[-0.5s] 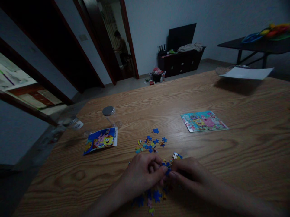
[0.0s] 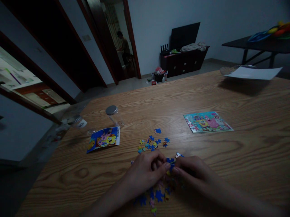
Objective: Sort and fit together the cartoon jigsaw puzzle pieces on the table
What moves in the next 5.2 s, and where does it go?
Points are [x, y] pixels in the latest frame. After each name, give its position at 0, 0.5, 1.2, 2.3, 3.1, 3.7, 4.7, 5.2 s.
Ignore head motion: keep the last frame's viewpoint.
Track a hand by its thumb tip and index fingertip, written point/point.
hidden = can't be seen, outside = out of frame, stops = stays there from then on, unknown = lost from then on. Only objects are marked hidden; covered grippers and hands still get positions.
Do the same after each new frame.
blue jigsaw piece with yellow streak: [171, 164] [171, 165] [170, 157] [145, 132] [149, 131] [147, 132] stops
left hand: [170, 165]/[167, 168] [169, 161]/[167, 168] [169, 163]/[165, 154] [143, 136]/[142, 132] [147, 134]/[147, 131] [144, 134]/[145, 132] [142, 130]/[144, 136] [136, 130]/[136, 146]
right hand: [173, 169]/[172, 176] [174, 166]/[177, 175] [173, 161]/[178, 174] [177, 160]/[184, 172] [158, 132]/[156, 131] [159, 131]/[157, 129] [170, 130]/[165, 133] [170, 136]/[170, 144]

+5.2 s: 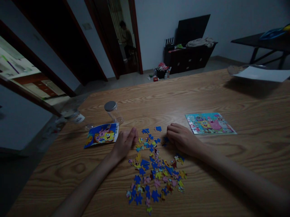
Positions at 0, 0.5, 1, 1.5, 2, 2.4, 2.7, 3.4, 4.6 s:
blue jigsaw edge piece: [145, 163] [145, 163] [145, 163] [145, 163] [145, 163] [143, 161] [145, 160] [140, 133] [139, 132]
left hand: [135, 128]/[135, 144] [137, 130]/[137, 146] [144, 164]/[147, 162] [143, 169]/[144, 163] [137, 151]/[135, 151] [143, 166]/[142, 158] [143, 162]/[143, 157] [139, 134]/[138, 132] [139, 133]/[140, 131]
right hand: [170, 136]/[170, 144] [169, 137]/[170, 144] [168, 138]/[169, 145] [169, 137]/[169, 144] [154, 133]/[150, 134] [147, 134]/[143, 131] [147, 133]/[145, 130] [149, 130]/[145, 131] [147, 137]/[141, 136]

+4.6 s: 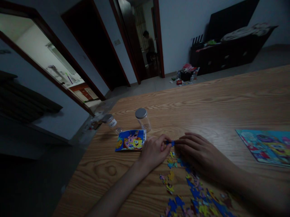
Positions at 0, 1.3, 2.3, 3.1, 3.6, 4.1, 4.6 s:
left hand: [169, 145]/[170, 143] [170, 145]/[172, 142] [169, 143]/[168, 142] [170, 144]/[173, 141] [170, 152]/[174, 143] stops
right hand: [182, 152]/[174, 149] [185, 148]/[177, 146] [185, 149]/[175, 146] [187, 148]/[178, 145] stops

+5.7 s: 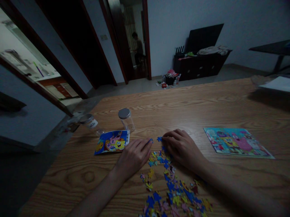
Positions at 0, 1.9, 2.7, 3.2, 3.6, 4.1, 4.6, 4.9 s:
small blue jigsaw piece: hidden hidden hidden hidden hidden [168, 153] [168, 150] [172, 139]
right hand: [167, 143]/[161, 141] [180, 159]/[174, 158] [175, 153]/[173, 153] [174, 149]/[173, 149] [174, 148]/[174, 151] [171, 154]/[170, 153] [172, 153]/[168, 148] [176, 142]/[171, 139]

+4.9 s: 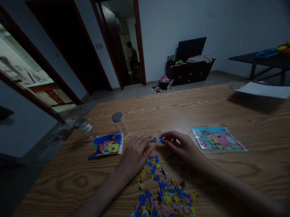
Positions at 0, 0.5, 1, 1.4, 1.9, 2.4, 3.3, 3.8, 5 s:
blue jigsaw piece with yellow streak: [154, 140] [153, 140] [152, 141] [151, 141] [151, 142] [142, 142] stops
small blue jigsaw piece: [161, 139] [158, 141] [156, 142] [155, 141] hidden hidden [152, 141] [149, 141] [149, 142]
left hand: [152, 149]/[155, 141] [153, 155]/[155, 144] [151, 153]/[152, 146] [151, 153]/[153, 146] [144, 145]/[146, 139] [141, 145]/[143, 141] [141, 144]/[145, 140] [144, 145]/[146, 141] [146, 144]/[145, 141]
right hand: [165, 141]/[161, 139] [160, 141]/[157, 140] [159, 142]/[156, 141] [159, 142]/[156, 142] [157, 144]/[155, 143] [148, 142]/[145, 141] [155, 141]/[150, 139] [152, 141]/[150, 140] [151, 142]/[150, 140]

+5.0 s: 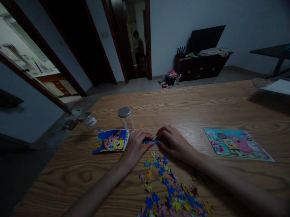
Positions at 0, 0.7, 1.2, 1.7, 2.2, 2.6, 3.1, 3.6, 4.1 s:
left hand: [153, 143]/[153, 139] [155, 145]/[153, 140] [155, 144]/[154, 139] [155, 144]/[153, 136] [158, 151]/[159, 144] [157, 152]/[158, 144] [156, 149]/[159, 146] [170, 166]/[173, 158] outside/[200, 178]
right hand: [159, 141]/[158, 139] [159, 142]/[157, 140] [160, 142]/[158, 140] [160, 142]/[158, 140] [159, 142]/[158, 140] [171, 124]/[163, 131] [202, 121]/[185, 138] [210, 120]/[198, 139] [200, 122]/[195, 140]

